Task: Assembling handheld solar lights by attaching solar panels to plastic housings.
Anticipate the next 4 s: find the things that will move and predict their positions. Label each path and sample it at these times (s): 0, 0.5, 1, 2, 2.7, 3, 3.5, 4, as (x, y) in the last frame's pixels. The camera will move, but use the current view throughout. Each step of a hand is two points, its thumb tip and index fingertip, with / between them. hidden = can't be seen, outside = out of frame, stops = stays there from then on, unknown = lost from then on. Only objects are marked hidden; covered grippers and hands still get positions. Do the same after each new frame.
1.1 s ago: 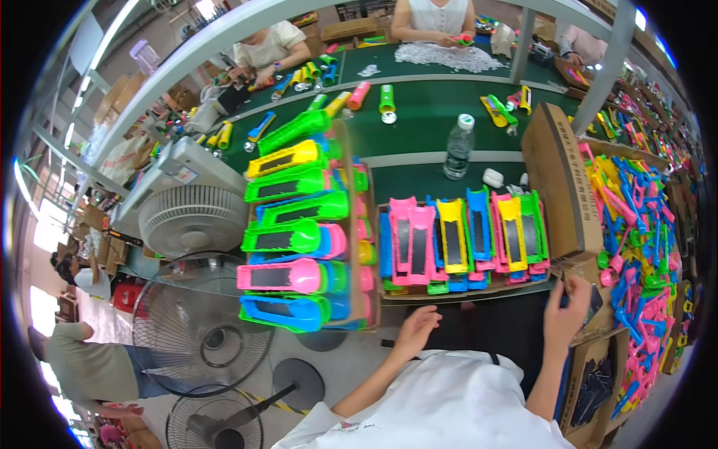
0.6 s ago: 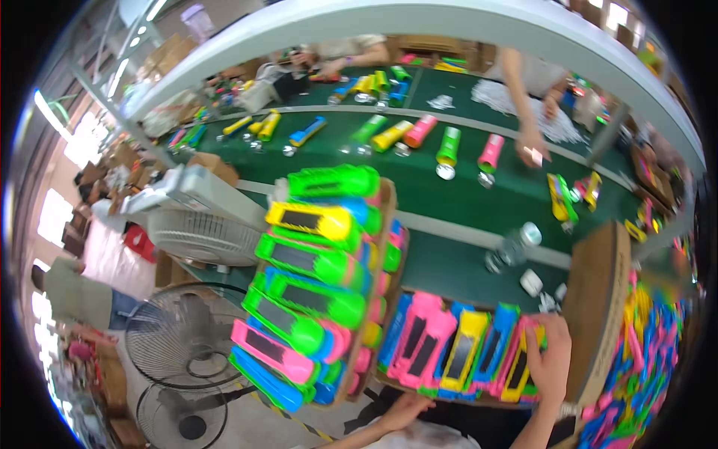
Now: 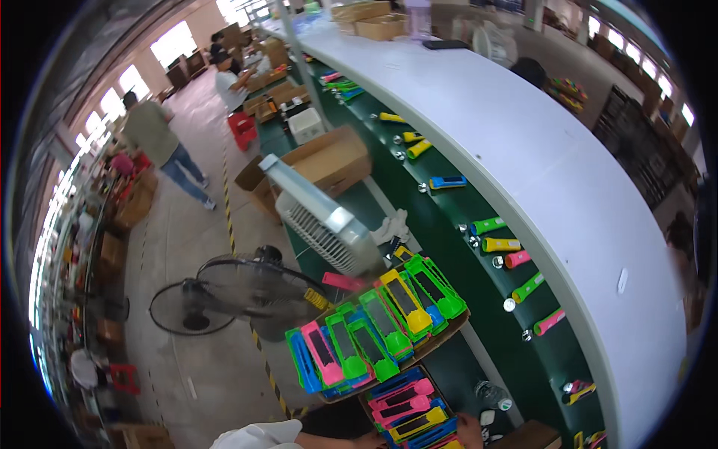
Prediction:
cardboard tray of colorful solar light housings: (415, 418) (423, 425) (407, 430) outside outside outside (400, 411) (378, 341)
left hand: (389, 439)/(395, 433) (403, 437)/(408, 428) (379, 448)/(385, 435) outside outside outside (364, 358)/(363, 356) (359, 285)/(360, 288)
right hand: (459, 419)/(459, 412) (462, 420)/(457, 418) (446, 429)/(445, 424) outside outside outside outside/(434, 446) (412, 394)/(407, 384)

